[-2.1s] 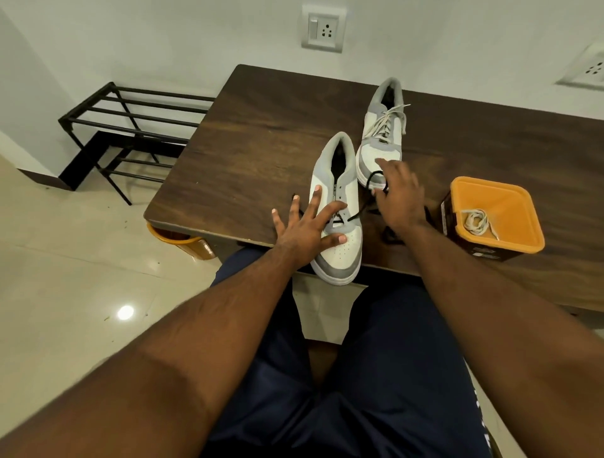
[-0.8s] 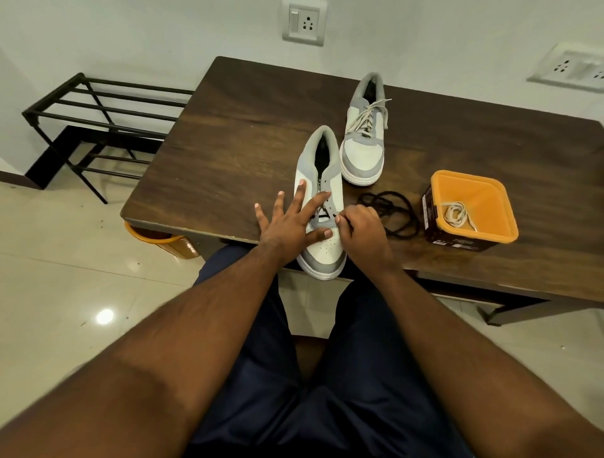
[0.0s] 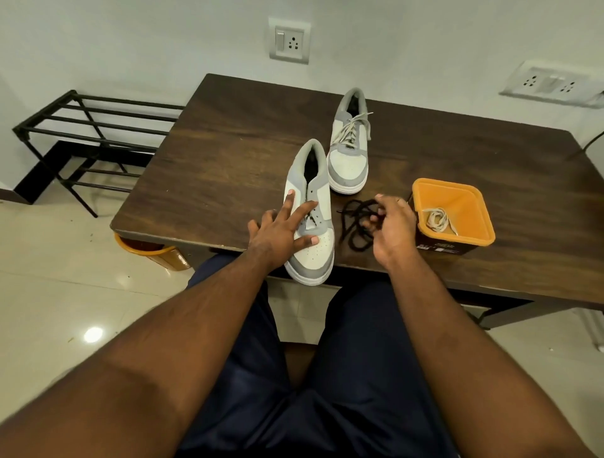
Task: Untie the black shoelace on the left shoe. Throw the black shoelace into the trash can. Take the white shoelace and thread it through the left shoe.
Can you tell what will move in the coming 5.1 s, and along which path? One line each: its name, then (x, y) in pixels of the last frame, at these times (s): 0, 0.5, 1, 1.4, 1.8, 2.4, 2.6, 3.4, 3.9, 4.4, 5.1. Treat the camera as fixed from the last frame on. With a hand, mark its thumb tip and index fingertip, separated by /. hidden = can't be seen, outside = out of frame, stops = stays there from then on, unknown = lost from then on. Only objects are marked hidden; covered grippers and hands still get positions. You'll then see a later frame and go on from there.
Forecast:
black shoelace: (359, 223) (359, 218) (355, 224) (305, 153) (139, 167) (135, 193) (144, 230) hidden hidden hidden hidden
white shoelace: (438, 221) (438, 221) (438, 221) (438, 221) (438, 221) (438, 221) (438, 221) (438, 221) (438, 221) (433, 221) (348, 224)
left hand: (319, 237)/(315, 201) (337, 233)/(346, 208) (340, 232)/(333, 208) (276, 193)/(251, 166) (103, 186)/(78, 171) (105, 213)/(90, 203) (121, 213)/(111, 205) (178, 119)/(177, 108) (413, 163)/(416, 150) (424, 203)/(423, 184) (338, 222)/(343, 216)
right hand: (373, 199)/(379, 202) (342, 244)/(365, 203) (372, 230)/(362, 225) (305, 138)/(298, 136) (126, 150)/(121, 146) (114, 182)/(110, 179) (122, 183)/(119, 183) (217, 92)/(210, 94) (457, 150)/(449, 150) (436, 222)/(435, 210) (351, 221)/(352, 217)

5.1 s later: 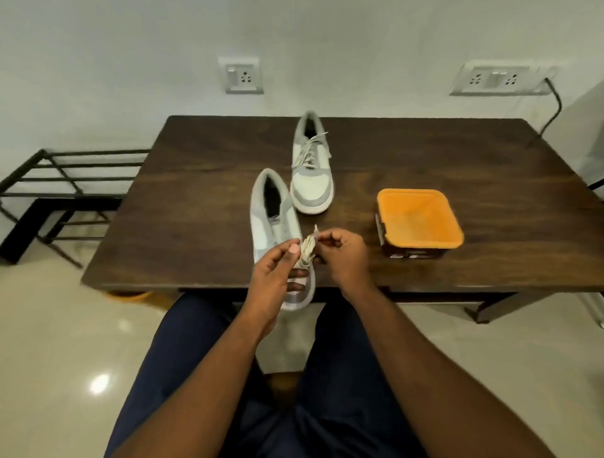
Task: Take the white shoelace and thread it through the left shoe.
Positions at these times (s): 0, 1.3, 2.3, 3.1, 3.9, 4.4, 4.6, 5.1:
white shoelace: (307, 249) (208, 254) (206, 252) (211, 253) (254, 252) (263, 234) (259, 215) (267, 245)
left hand: (295, 249)/(301, 242) (277, 248)/(281, 238) (278, 256)/(283, 240) (283, 248)/(286, 251) (244, 220)/(243, 225) (265, 186)/(264, 192) (226, 87)/(226, 90) (254, 227)/(255, 235)
right hand: (311, 245)/(310, 241) (305, 251)/(300, 253) (300, 246)/(296, 246) (287, 253)/(290, 245) (286, 255)/(290, 248) (278, 252)/(286, 252) (282, 254)/(289, 252) (285, 254)/(290, 249)

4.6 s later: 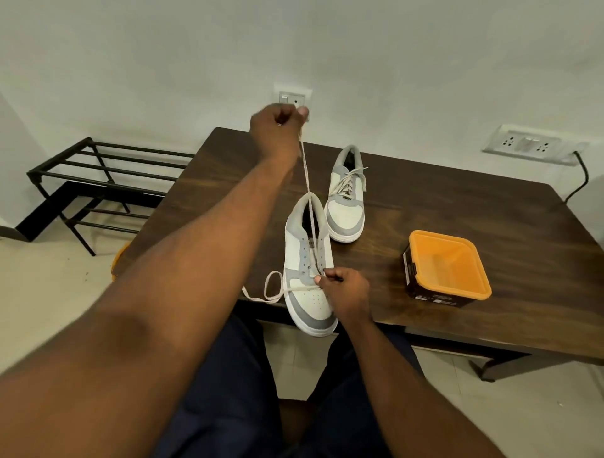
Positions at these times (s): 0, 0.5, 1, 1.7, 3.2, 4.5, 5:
white shoelace: (312, 236) (306, 265) (306, 293) (304, 288) (311, 276) (306, 278) (306, 280)
left hand: (302, 116)/(303, 119) (294, 245)/(294, 253) (298, 293)/(283, 293) (268, 275)/(257, 263) (308, 283)/(309, 286) (294, 273)/(296, 274) (299, 277)/(300, 275)
right hand: (316, 275)/(322, 275) (318, 277)/(323, 272) (330, 285)/(325, 275) (344, 293)/(327, 273) (315, 282)/(317, 276) (305, 271)/(303, 272) (308, 280)/(304, 270)

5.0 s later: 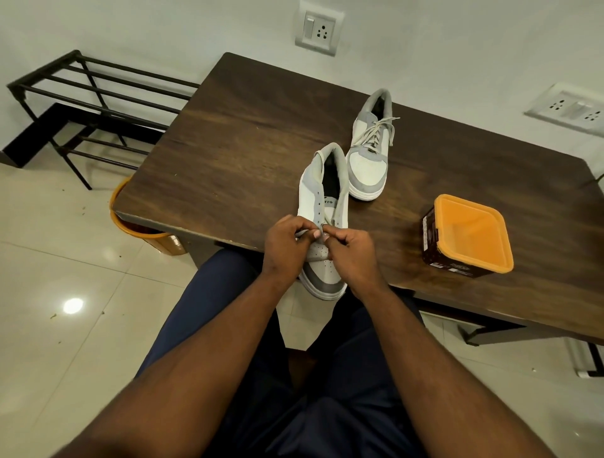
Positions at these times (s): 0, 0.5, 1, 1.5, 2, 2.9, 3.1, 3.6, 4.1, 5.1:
white shoelace: (323, 236) (312, 253) (345, 190) (325, 217) (329, 212) (334, 198) (332, 196) (332, 197) (338, 193) (330, 224)
left hand: (315, 232)/(317, 230) (317, 234)/(327, 197) (326, 250)/(321, 203) (349, 250)/(320, 194) (354, 250)/(317, 195) (355, 257)/(316, 194) (356, 255)/(317, 193) (356, 256)/(317, 194) (354, 242)/(322, 190) (298, 221)/(300, 230)
right hand: (325, 236)/(321, 225) (329, 226)/(322, 232) (422, 85)/(419, 78) (330, 217)/(327, 211) (330, 193)/(330, 191) (341, 154)/(343, 151) (328, 173)/(337, 168) (343, 177)/(341, 173) (368, 161)/(376, 160) (360, 226)/(358, 226)

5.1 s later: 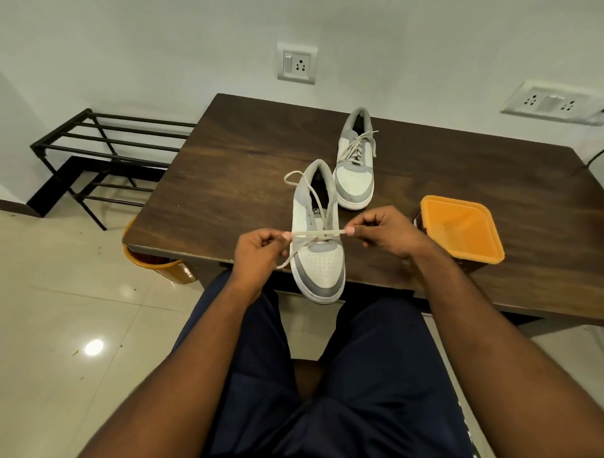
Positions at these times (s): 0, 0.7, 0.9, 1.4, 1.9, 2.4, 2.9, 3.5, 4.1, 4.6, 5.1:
white shoelace: (318, 233) (321, 226) (321, 228) (323, 224) (324, 221) (326, 230) (331, 234) (338, 229) (333, 228) (323, 231) (330, 244)
left hand: (289, 234)/(291, 242) (320, 231)/(319, 234) (314, 227)/(315, 231) (323, 231)/(327, 239) (325, 229)/(331, 234) (333, 233)/(330, 229) (331, 241)/(318, 223) (329, 241)/(317, 222) (329, 242)/(317, 221) (332, 241)/(300, 221) (329, 241)/(306, 203)
right hand: (346, 232)/(344, 232) (332, 226)/(331, 218) (333, 223)/(339, 222) (333, 230)/(329, 238) (333, 230)/(330, 234) (338, 231)/(335, 233) (344, 228)/(357, 220) (380, 210)/(390, 187) (348, 194)/(347, 184) (319, 194)/(314, 196) (341, 258)/(339, 247)

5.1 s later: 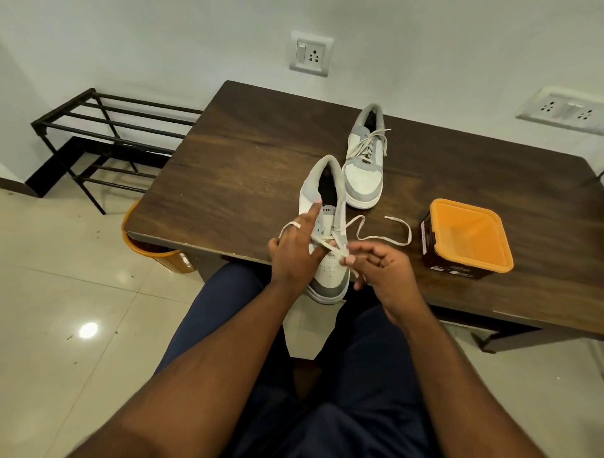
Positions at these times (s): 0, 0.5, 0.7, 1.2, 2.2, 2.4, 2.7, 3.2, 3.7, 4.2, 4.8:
white shoelace: (338, 244) (338, 240) (357, 229) (348, 231) (357, 228) (357, 229) (361, 229) (362, 232) (359, 230) (329, 236) (325, 237)
left hand: (335, 240)/(314, 200) (300, 249)/(306, 212) (303, 254)/(311, 209) (310, 242)/(309, 212) (313, 217)/(308, 237) (308, 223)/(309, 236) (311, 235)/(314, 225) (312, 236)/(311, 226) (309, 231)/(311, 232) (314, 221)/(309, 225) (316, 229)/(314, 231)
right hand: (348, 259)/(347, 247) (346, 248)/(347, 234) (317, 243)/(317, 235) (316, 240)/(322, 230) (323, 225)/(320, 232) (325, 225)/(320, 234) (326, 230)/(321, 237) (324, 229)/(319, 236) (321, 239)/(314, 230) (315, 251)/(327, 217) (317, 251)/(335, 223)

